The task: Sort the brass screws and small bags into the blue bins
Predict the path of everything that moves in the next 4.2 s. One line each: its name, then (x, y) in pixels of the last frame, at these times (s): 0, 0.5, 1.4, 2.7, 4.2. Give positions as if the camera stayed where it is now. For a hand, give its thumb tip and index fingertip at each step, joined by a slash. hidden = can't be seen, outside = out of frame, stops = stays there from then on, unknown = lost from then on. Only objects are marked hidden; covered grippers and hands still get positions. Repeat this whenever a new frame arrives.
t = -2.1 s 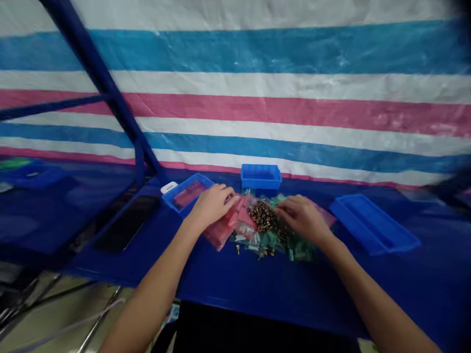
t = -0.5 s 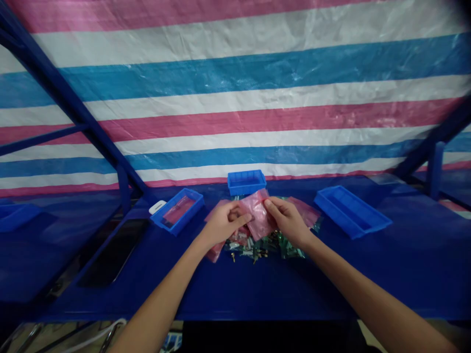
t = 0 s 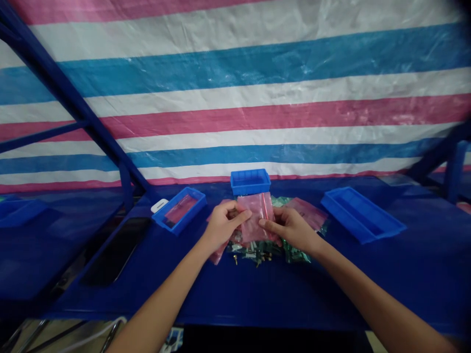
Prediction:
pink plastic bag: (256, 217) (260, 220) (204, 180) (179, 211) (179, 211)
left hand: (251, 213)/(247, 216) (242, 219)/(247, 230) (200, 185)/(201, 182) (230, 202)/(233, 203) (256, 223)/(258, 223)
right hand: (261, 226)/(259, 225) (273, 216)/(271, 223) (269, 207)/(268, 209) (261, 226)/(260, 225) (265, 222)/(262, 219)

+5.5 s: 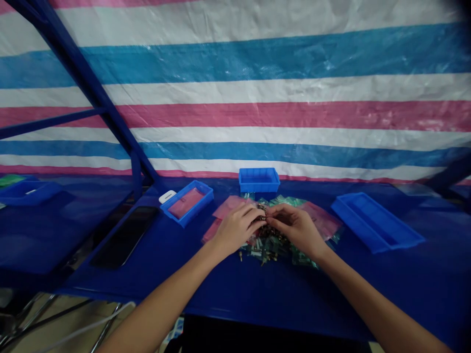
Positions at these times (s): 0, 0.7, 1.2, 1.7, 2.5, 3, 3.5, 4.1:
brass screw: (266, 217) (266, 218) (270, 187) (260, 182) hidden hidden hidden hidden
brass screw: hidden hidden hidden hidden hidden (267, 206) (261, 213) (259, 212)
left hand: (265, 222)/(265, 218) (264, 221)/(265, 218) (253, 210)/(252, 197) (249, 210)/(243, 205) (250, 210)/(245, 211) (252, 210)/(252, 204) (259, 218)/(261, 213) (258, 214)/(258, 211)
right hand: (269, 220)/(267, 215) (268, 220)/(265, 224) (272, 189)/(271, 190) (261, 181)/(259, 183) (268, 214)/(264, 214) (269, 208)/(270, 208) (260, 213)/(260, 218) (263, 211)/(258, 212)

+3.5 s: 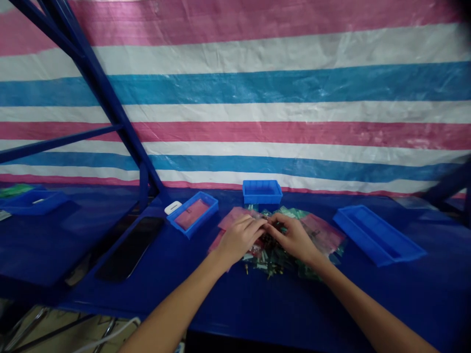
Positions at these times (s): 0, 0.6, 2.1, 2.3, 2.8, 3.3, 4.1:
brass screw: (267, 225) (265, 224) (259, 196) hidden hidden hidden hidden
left hand: (265, 230)/(267, 225) (264, 225)/(264, 223) (254, 221)/(250, 225) (255, 223)/(251, 226) (255, 222)/(253, 227) (255, 221)/(253, 227) (267, 230)/(263, 230)
right hand: (266, 225)/(266, 229) (269, 223)/(264, 223) (261, 199)/(257, 196) (266, 215)/(261, 209) (270, 226)/(267, 229) (271, 229)/(270, 231) (269, 221)/(270, 231)

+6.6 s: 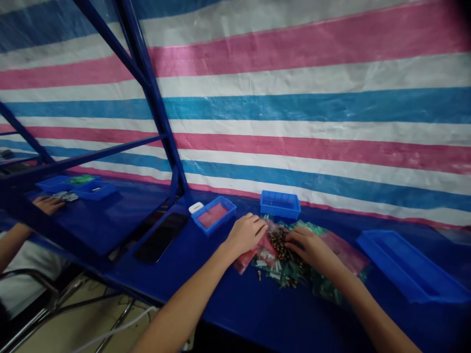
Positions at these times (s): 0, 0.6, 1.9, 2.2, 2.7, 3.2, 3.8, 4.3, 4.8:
brass screw: hidden (284, 246) (282, 235) (282, 233) (277, 234) (281, 220) hidden hidden hidden
left hand: (266, 226)/(264, 229) (270, 229)/(268, 233) (283, 239)/(282, 235) (279, 234)/(273, 243) (267, 227)/(265, 228) (266, 226)/(265, 229) (266, 227)/(265, 229) (270, 230)/(269, 233) (270, 230)/(269, 232)
right hand: (288, 242)/(287, 246) (286, 246)/(287, 246) (284, 238)/(282, 234) (283, 237)/(285, 246) (279, 235)/(279, 234) (283, 220)/(282, 221) (285, 236)/(283, 239) (287, 235)/(287, 241) (289, 239)/(288, 244)

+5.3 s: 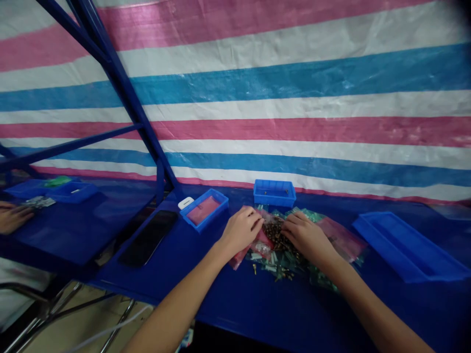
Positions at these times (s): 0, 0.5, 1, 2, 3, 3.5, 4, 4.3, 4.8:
brass screw: hidden (279, 220) (273, 221) (282, 188) hidden hidden hidden hidden hidden
small green bag: hidden hidden hidden hidden (276, 209) (271, 212) (387, 203) (375, 223) (375, 222)
left hand: (261, 218)/(261, 222) (265, 219)/(265, 217) (272, 228)/(268, 225) (253, 216)/(250, 222) (266, 218)/(265, 215) (265, 217)/(264, 223) (252, 208)/(255, 207) (253, 209)/(255, 203) (250, 208)/(252, 201)
right hand: (283, 227)/(284, 234) (282, 219)/(283, 224) (276, 222)/(276, 228) (292, 189)/(291, 184) (283, 210)/(281, 213) (283, 220)/(275, 223) (397, 206)/(404, 201) (377, 225)/(377, 229) (314, 205)/(317, 207)

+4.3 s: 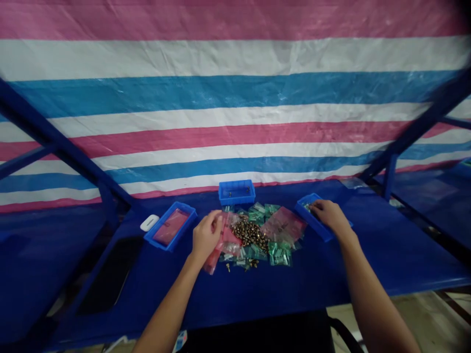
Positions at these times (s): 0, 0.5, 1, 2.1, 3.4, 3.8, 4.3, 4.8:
small green bag: hidden (269, 208) (262, 204) (236, 227) (300, 186) (316, 212) stops
left hand: (221, 219)/(222, 213) (218, 218)/(219, 211) (214, 216)/(216, 211) (234, 229)/(231, 231) (226, 219)/(230, 223) (228, 221)/(229, 228) stops
right hand: (311, 207)/(311, 209) (269, 203)/(271, 204) (266, 201)/(265, 203) (238, 227)/(242, 236) (305, 190)/(305, 186) (318, 206)/(321, 207) (257, 222)/(254, 216) (259, 217)/(260, 212)

